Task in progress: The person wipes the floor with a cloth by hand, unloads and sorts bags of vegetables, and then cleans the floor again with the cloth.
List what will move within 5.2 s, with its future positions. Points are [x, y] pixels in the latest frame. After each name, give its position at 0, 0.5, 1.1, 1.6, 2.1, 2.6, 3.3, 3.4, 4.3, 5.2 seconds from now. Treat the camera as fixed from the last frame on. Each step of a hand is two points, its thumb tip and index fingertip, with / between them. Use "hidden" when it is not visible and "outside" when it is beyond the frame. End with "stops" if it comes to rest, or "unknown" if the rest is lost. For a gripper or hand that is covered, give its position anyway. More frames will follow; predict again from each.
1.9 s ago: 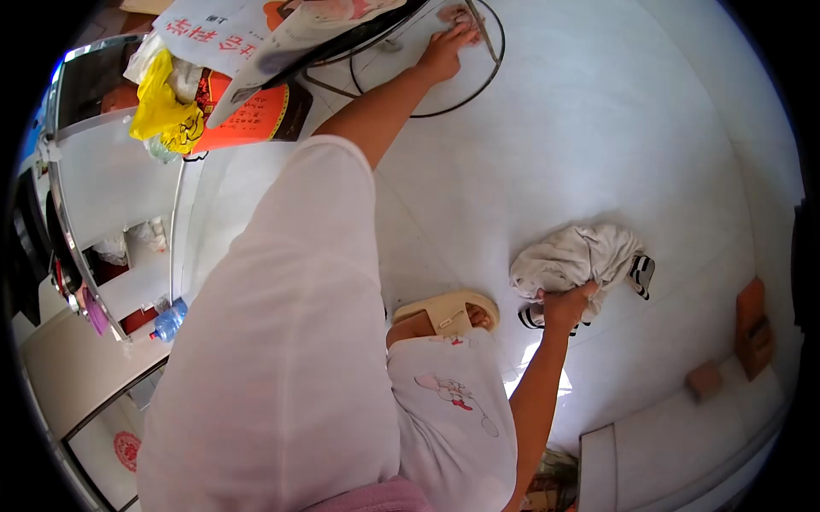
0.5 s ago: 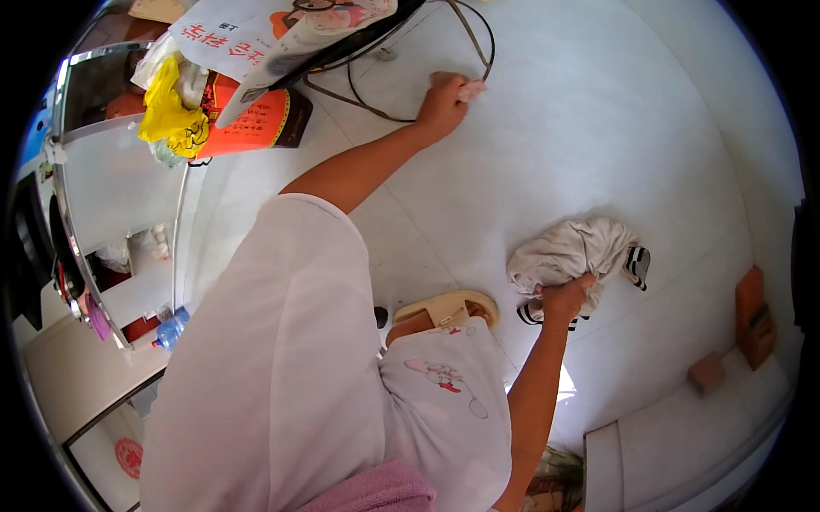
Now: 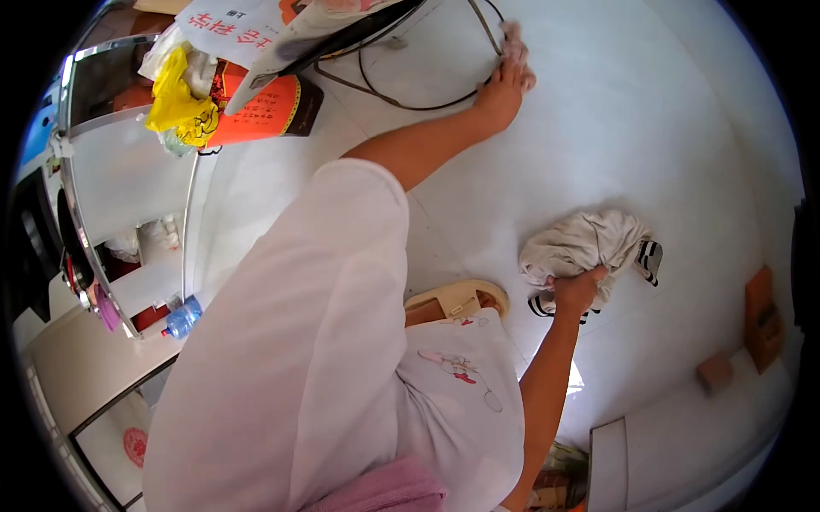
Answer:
small pink rag: [515, 47] [399, 122] [396, 73] [345, 81] [424, 140] [465, 73] [443, 90] [463, 115] [554, 200] hidden
beige cloth with black stripes: [586, 250] [583, 248] [583, 248] [586, 250] [583, 248] [583, 247] [586, 247] [586, 249] [599, 223] [562, 390]
left hand: [512, 88]/[518, 63] [384, 139]/[383, 120] [391, 100]/[401, 75] [353, 100]/[345, 79] [410, 177]/[426, 155] [461, 95]/[467, 82] [450, 111]/[449, 101] [470, 135]/[472, 124] [551, 233]/[585, 217] [533, 380]/[565, 384]
right hand: [551, 279]/[597, 269] [550, 279]/[598, 270] [550, 279]/[596, 267] [553, 279]/[596, 269] [551, 279]/[596, 267] [551, 281]/[599, 267] [551, 281]/[596, 267] [556, 287]/[605, 269] [576, 233]/[595, 208] [541, 385]/[568, 387]

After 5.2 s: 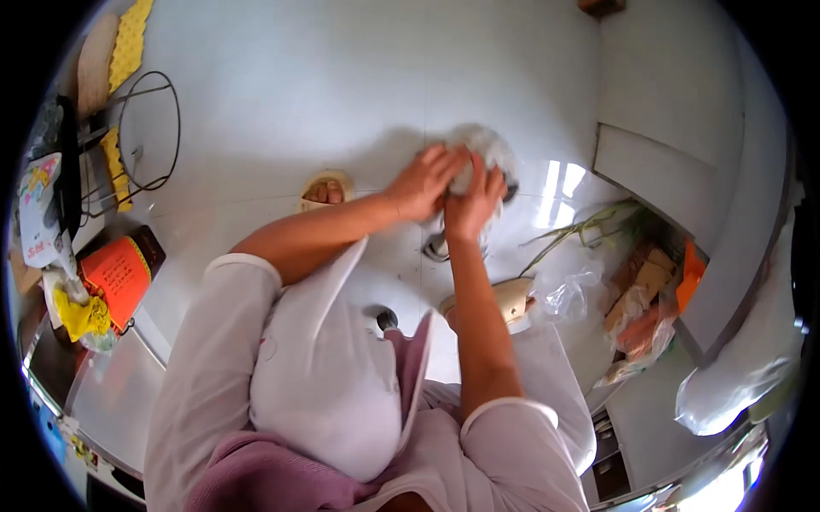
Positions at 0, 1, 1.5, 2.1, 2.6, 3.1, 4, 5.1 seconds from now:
small pink rag: hidden hidden hidden [344, 109] [365, 216] [259, 154] [277, 248] hidden
beige cloth with black stripes: [477, 166] [469, 250] [447, 258] [423, 93] [415, 222] [310, 113] [347, 221] [334, 227]
left hand: [442, 193]/[465, 156] [428, 256]/[459, 245] [444, 262]/[441, 217] [402, 134]/[411, 94] [403, 221]/[410, 207] [294, 149]/[301, 122] [305, 248]/[312, 221] [315, 265]/[314, 245]
right hand: [459, 189]/[474, 155] [478, 257]/[503, 243] [469, 223]/[478, 194] [439, 107]/[452, 68] [442, 252]/[452, 224] [339, 115]/[326, 92] outside outside

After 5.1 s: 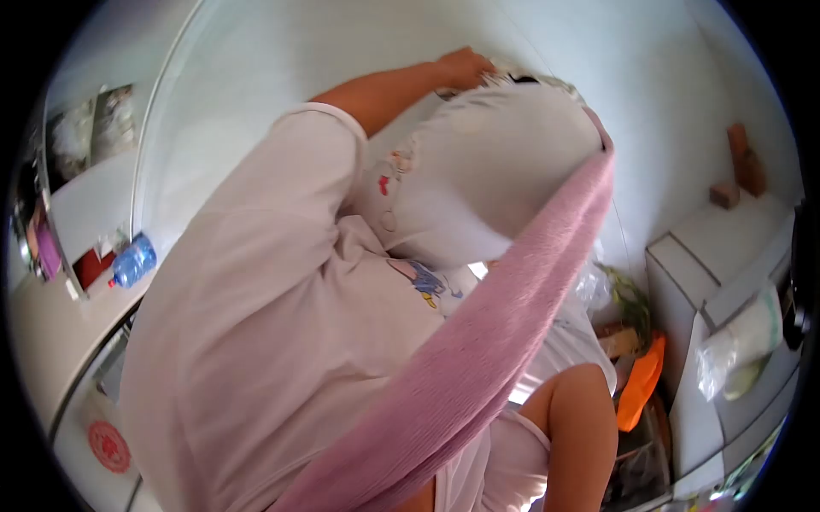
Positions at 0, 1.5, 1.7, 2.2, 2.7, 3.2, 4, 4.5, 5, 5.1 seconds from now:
small pink rag: hidden hidden hidden hidden hidden [411, 0] [516, 67] [504, 116] [506, 107] [505, 109]
beige cloth with black stripes: [529, 81] [500, 68] [522, 15] outside [426, 49] outside [582, 94] [542, 165] [559, 153] [545, 161]
left hand: [479, 79]/[495, 72] [462, 39]/[477, 40] outside outside [389, 84]/[398, 57] [456, 5]/outside [551, 91]/[571, 86] [509, 155]/[530, 162] [522, 143]/[548, 146] [513, 147]/[537, 153]
right hand: [562, 480]/[542, 473] [518, 90]/[514, 69] [567, 23]/[560, 9] outside [441, 53]/[424, 42] outside [605, 122]/[601, 103] [543, 196]/[548, 185] [565, 177]/[575, 162] [547, 186]/[556, 174]

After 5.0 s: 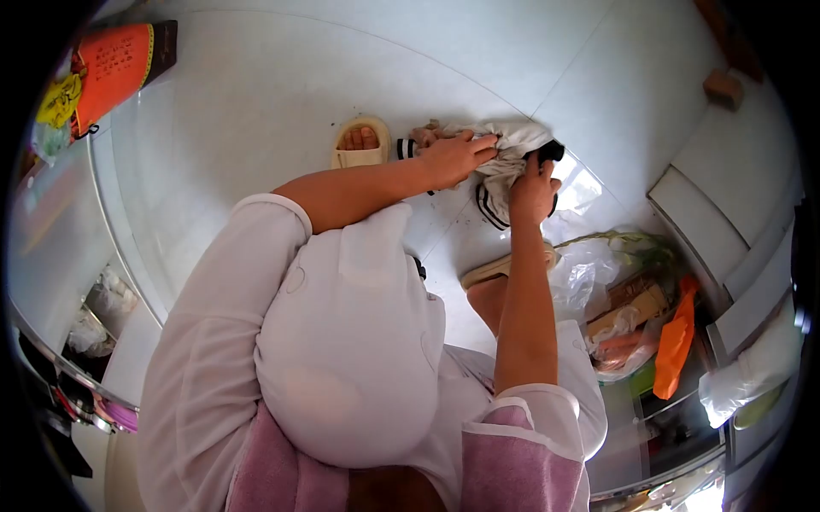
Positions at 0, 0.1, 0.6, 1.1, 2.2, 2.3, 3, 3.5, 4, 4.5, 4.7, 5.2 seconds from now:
small pink rag: [427, 134] [426, 137] [426, 139] [422, 150] [423, 145] [419, 148] [419, 150] [420, 149] [420, 149] [420, 152] [419, 153] [364, 135]
beige cloth with black stripes: [510, 156] [498, 173] [504, 168] [487, 192] [500, 171] [485, 193] [481, 210] [481, 211] [479, 213] [484, 202] [473, 207] [279, 36]
left hand: [462, 169]/[493, 156] [454, 178]/[484, 169] [459, 175]/[489, 168] [440, 197]/[472, 190] [450, 185]/[481, 178] [440, 194]/[469, 191] [438, 200]/[466, 198] [435, 196]/[465, 198] [437, 196]/[467, 197] [446, 200]/[466, 198] [457, 192]/[473, 188] [249, 84]/[243, 57]
right hand: [528, 178]/[533, 154] [511, 197]/[516, 177] [517, 182]/[519, 172] [499, 211]/[503, 199] [511, 197]/[518, 178] [497, 214]/[505, 196] [510, 198]/[515, 199] [524, 156]/[524, 168] [527, 161]/[527, 169] [472, 231]/[515, 186] [490, 218]/[508, 193] [310, 31]/[288, 17]

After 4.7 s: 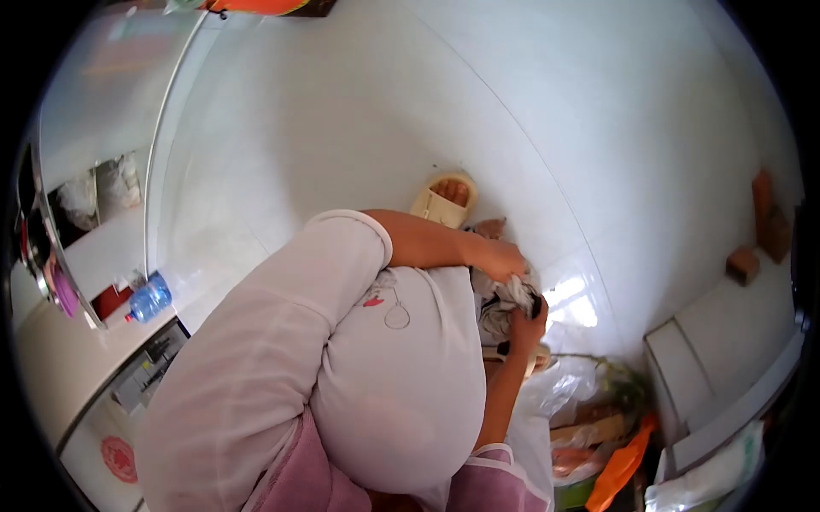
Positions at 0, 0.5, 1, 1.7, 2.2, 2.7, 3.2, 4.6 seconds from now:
small pink rag: [489, 229] [457, 191] [419, 151] [361, 140] [325, 135] [479, 156] [506, 229] hidden
beige cloth with black stripes: [510, 294] [448, 67] [518, 162] [339, 95] [379, 78] [557, 183] [547, 280] [519, 344]
orange tote bag: [623, 466] [623, 466] [623, 466] [623, 466] [623, 466] [623, 466] [623, 466] [616, 484]
left hand: [506, 277]/[518, 278] [393, 87]/[405, 60] [470, 179]/[492, 161] [299, 134]/[296, 112] [359, 103]/[341, 80] [519, 198]/[540, 178] [520, 272]/[538, 273] [530, 332]/[543, 332]
right hand: [519, 309]/[541, 295] [469, 79]/[459, 54] [526, 194]/[536, 171] [353, 110]/[334, 84] [392, 71]/[384, 64] [573, 215]/[583, 196] [562, 321]/[574, 307] [620, 484]/[627, 497]

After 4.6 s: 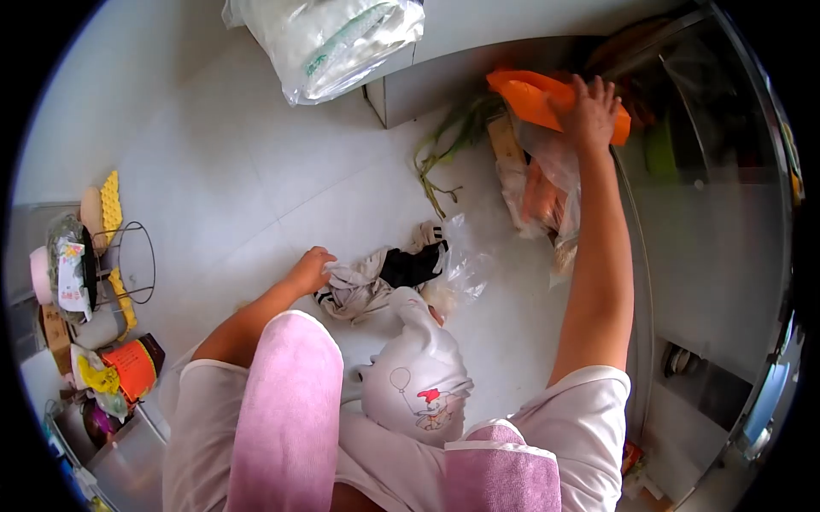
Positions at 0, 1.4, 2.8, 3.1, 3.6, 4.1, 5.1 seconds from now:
beige cloth with black stripes: [381, 275] [413, 270] stops
orange tote bag: [553, 104] [344, 201] [333, 205] stops
green onions in a thin plastic bag: [461, 132] [543, 115] [559, 74] [594, 85] [664, 169] [665, 290] [598, 384]
left hand: [327, 276]/[334, 261] [305, 238]/[286, 231] [278, 236]/[267, 238] [395, 182]/[388, 181] [655, 160]/[626, 145] [653, 306]/[648, 269] [580, 386]/[581, 383]
right hand: [553, 97]/[580, 73] [480, 93]/[481, 88] [563, 72]/[568, 57] [635, 97]/[639, 94] [737, 202]/[735, 203] [736, 349]/[755, 328] [637, 446]/[641, 437]

